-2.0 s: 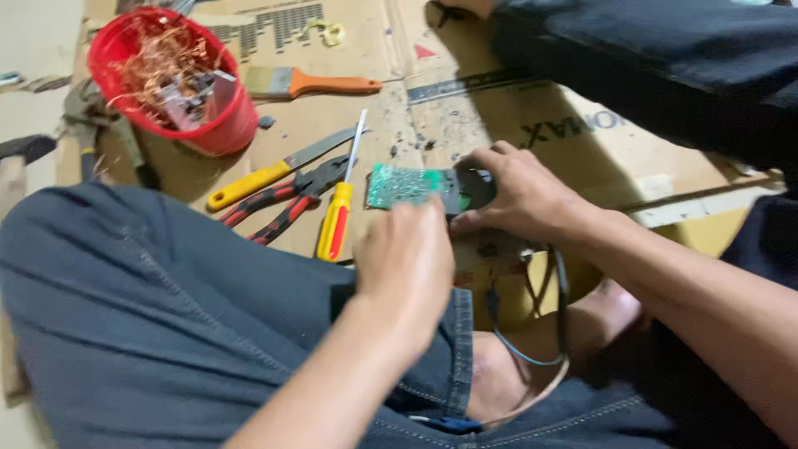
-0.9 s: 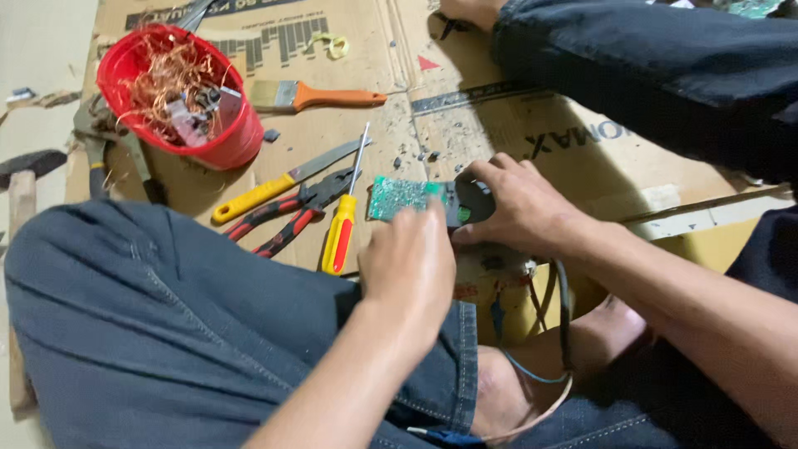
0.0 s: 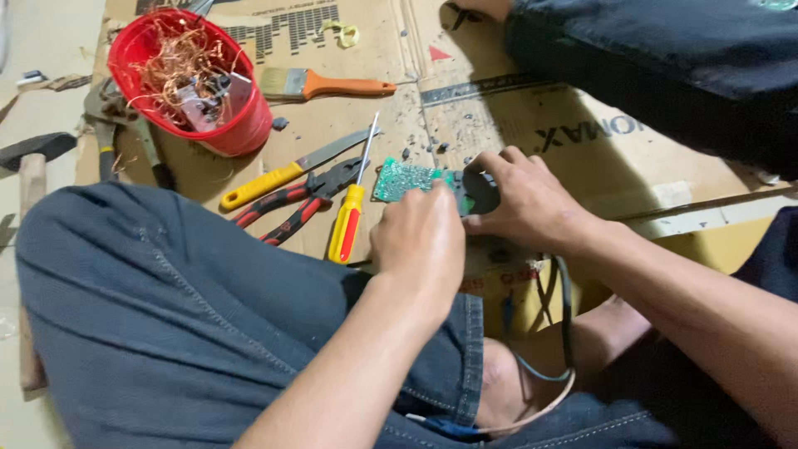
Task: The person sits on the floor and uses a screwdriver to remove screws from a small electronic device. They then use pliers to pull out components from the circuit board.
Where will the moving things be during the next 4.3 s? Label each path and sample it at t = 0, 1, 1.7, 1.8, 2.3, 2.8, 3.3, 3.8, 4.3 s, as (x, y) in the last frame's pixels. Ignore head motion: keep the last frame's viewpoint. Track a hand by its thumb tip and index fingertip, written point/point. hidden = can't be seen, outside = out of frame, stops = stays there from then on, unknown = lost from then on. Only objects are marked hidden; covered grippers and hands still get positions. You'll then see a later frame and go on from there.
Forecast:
green circuit board in black casing with cable: (446, 187) (447, 191) (482, 162) (494, 163) (483, 175) (461, 180) (453, 186) stops
small amber-handled screwdriver: (372, 261) (362, 264) (407, 244) (411, 238) (442, 205) (424, 214) (438, 203) hidden hidden
left hand: (435, 209)/(434, 191) (425, 256)/(430, 223) (410, 248)/(424, 233) (413, 240)/(423, 225) (434, 216)/(445, 212) (427, 224)/(434, 209) (430, 234)/(444, 230) (430, 236)/(435, 220) (423, 238)/(439, 239)
right hand: (457, 231)/(475, 175) (461, 233)/(471, 172) (461, 194)/(517, 155) (478, 163)/(546, 159) (469, 188)/(502, 182) (476, 181)/(491, 154) (471, 230)/(476, 160) (478, 235)/(474, 168) (478, 233)/(476, 169)

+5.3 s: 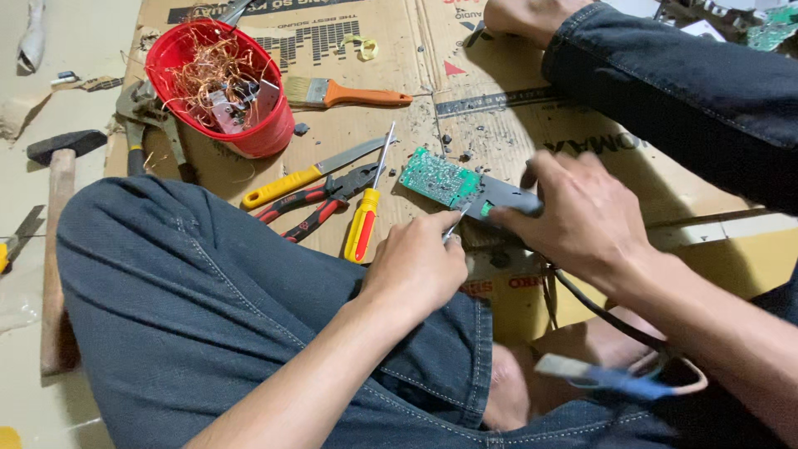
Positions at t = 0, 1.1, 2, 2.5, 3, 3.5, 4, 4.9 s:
green circuit board in black casing with cable: (471, 191) (459, 195) (462, 188) (461, 183) (460, 186) (467, 178) (472, 170) (474, 169)
small amber-handled screwdriver: (449, 231) (459, 218) hidden hidden hidden hidden hidden hidden
left hand: (453, 238)/(461, 218) (446, 257)/(459, 234) (455, 230)/(464, 222) (439, 231)/(448, 208) (440, 232)/(454, 215) (463, 225)/(464, 217) (465, 208)/(455, 203) (480, 204)/(453, 210)
right hand: (495, 211)/(531, 185) (472, 236)/(500, 186) (473, 230)/(505, 185) (464, 228)/(505, 186) (467, 229)/(503, 184) (459, 222)/(509, 184) (488, 216)/(509, 198) (495, 217)/(508, 199)

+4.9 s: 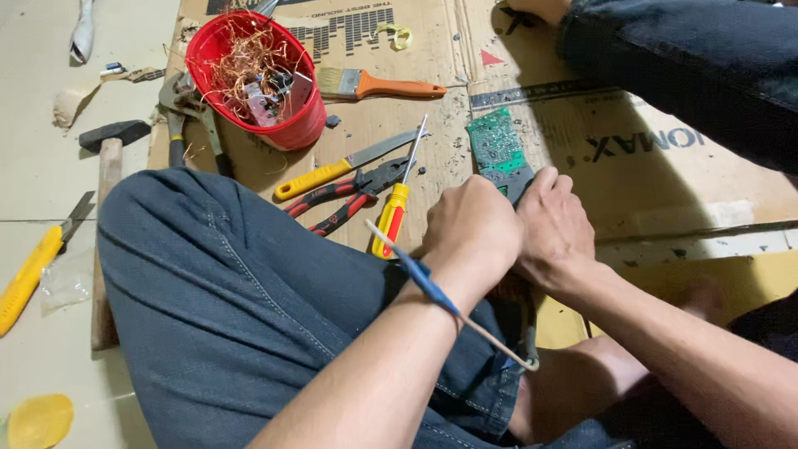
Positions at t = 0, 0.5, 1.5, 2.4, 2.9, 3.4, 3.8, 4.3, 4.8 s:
left hand: (510, 207)/(481, 210) (511, 210)/(487, 212) (469, 212)/(478, 204) (530, 203)/(494, 204) (489, 204)/(486, 209) (488, 218)/(503, 223) (485, 197)/(493, 208) (487, 196)/(479, 195) (494, 192)/(491, 193)
right hand: (526, 218)/(540, 200) (514, 211)/(541, 196) (491, 215)/(542, 189) (518, 221)/(539, 200) (494, 195)/(534, 216) (495, 193)/(534, 216) (509, 200)/(534, 212) (496, 196)/(528, 212) (487, 187)/(522, 209)

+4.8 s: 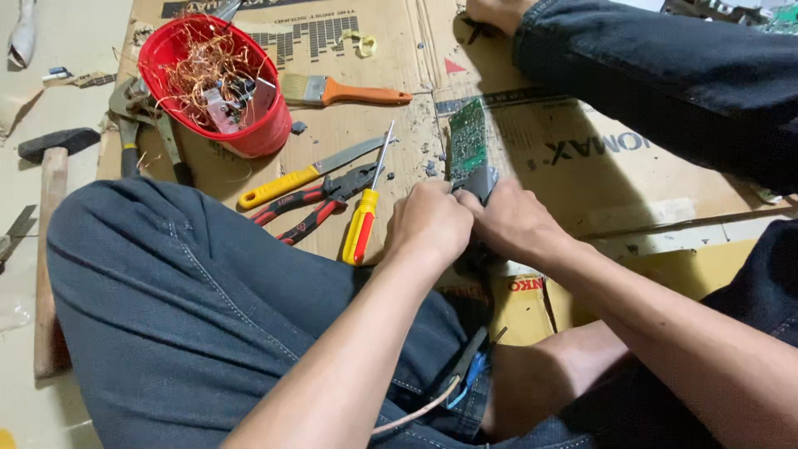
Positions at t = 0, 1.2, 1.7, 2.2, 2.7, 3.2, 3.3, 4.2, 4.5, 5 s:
green circuit board in black casing with cable: (471, 165) (464, 186) stops
left hand: (459, 195)/(456, 196) (443, 228)/(460, 213) (436, 235)/(452, 217) (443, 234)/(445, 238) (436, 251)/(444, 221) (445, 238)/(457, 221) (444, 243)/(456, 220) (442, 251)/(450, 219) (444, 255)/(449, 223) (443, 248)/(444, 215)
right hand: (452, 190)/(487, 211) (471, 225)/(489, 167) (471, 227)/(490, 169) (470, 228)/(487, 172) (473, 232)/(486, 173) (473, 232)/(486, 173) (475, 232)/(485, 174) (475, 229)/(486, 173) (473, 237)/(484, 174) (472, 236)/(486, 176)

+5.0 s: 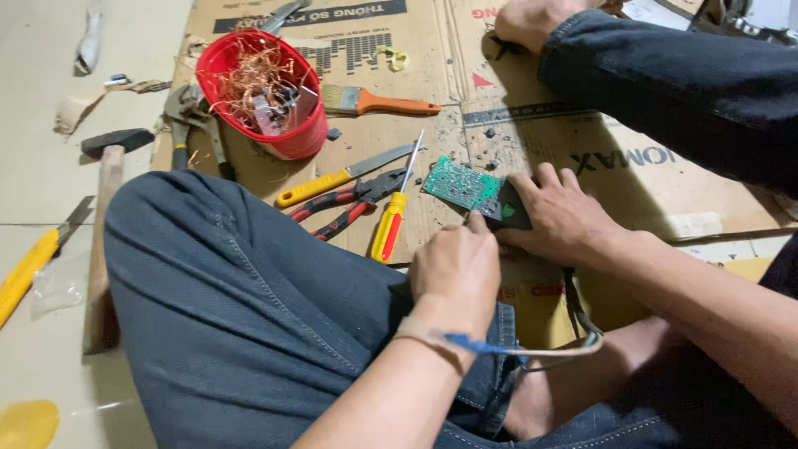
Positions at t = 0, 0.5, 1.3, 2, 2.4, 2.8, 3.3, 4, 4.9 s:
green circuit board in black casing with cable: (486, 195) (486, 192) (522, 165) (517, 191) (513, 202) (510, 198) (507, 201) (500, 205) (498, 205)
small amber-handled screwdriver: hidden hidden (442, 218) (442, 252) stops
yellow-handled knife: (345, 173) (345, 173) (345, 173) (367, 176) (450, 167) (489, 215) (388, 226) (385, 239) (389, 249)
left hand: (469, 247)/(470, 216) (473, 233)/(472, 209) (432, 223)/(430, 241) (359, 180)/(351, 175) (455, 181)/(440, 179) (476, 211)/(467, 231) (465, 207)/(454, 211) (474, 215)/(459, 223) (479, 219)/(463, 232)
right hand: (496, 239)/(511, 183) (494, 235)/(511, 183) (509, 209)/(554, 172) (517, 236)/(542, 183) (516, 248)/(536, 195) (513, 252)/(534, 198) (514, 252)/(532, 198) (517, 257)/(523, 193) (510, 255)/(524, 197)

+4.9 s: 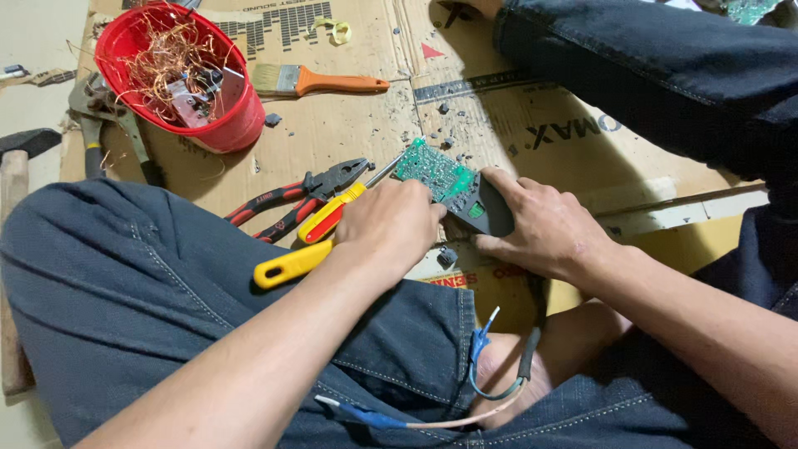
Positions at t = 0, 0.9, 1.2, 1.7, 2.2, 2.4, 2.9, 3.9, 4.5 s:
yellow-handled knife: (339, 248) (364, 250) (390, 285) (406, 287) (357, 249) (358, 245) (347, 236) (311, 229) (337, 215)
left hand: (435, 206)/(422, 220) (437, 206)/(430, 212) (447, 201)/(447, 228) (452, 210)/(457, 221) (423, 203)/(425, 209) (430, 202)/(432, 213) (422, 197)/(421, 207) (438, 192)/(428, 207) (436, 197)/(423, 199)

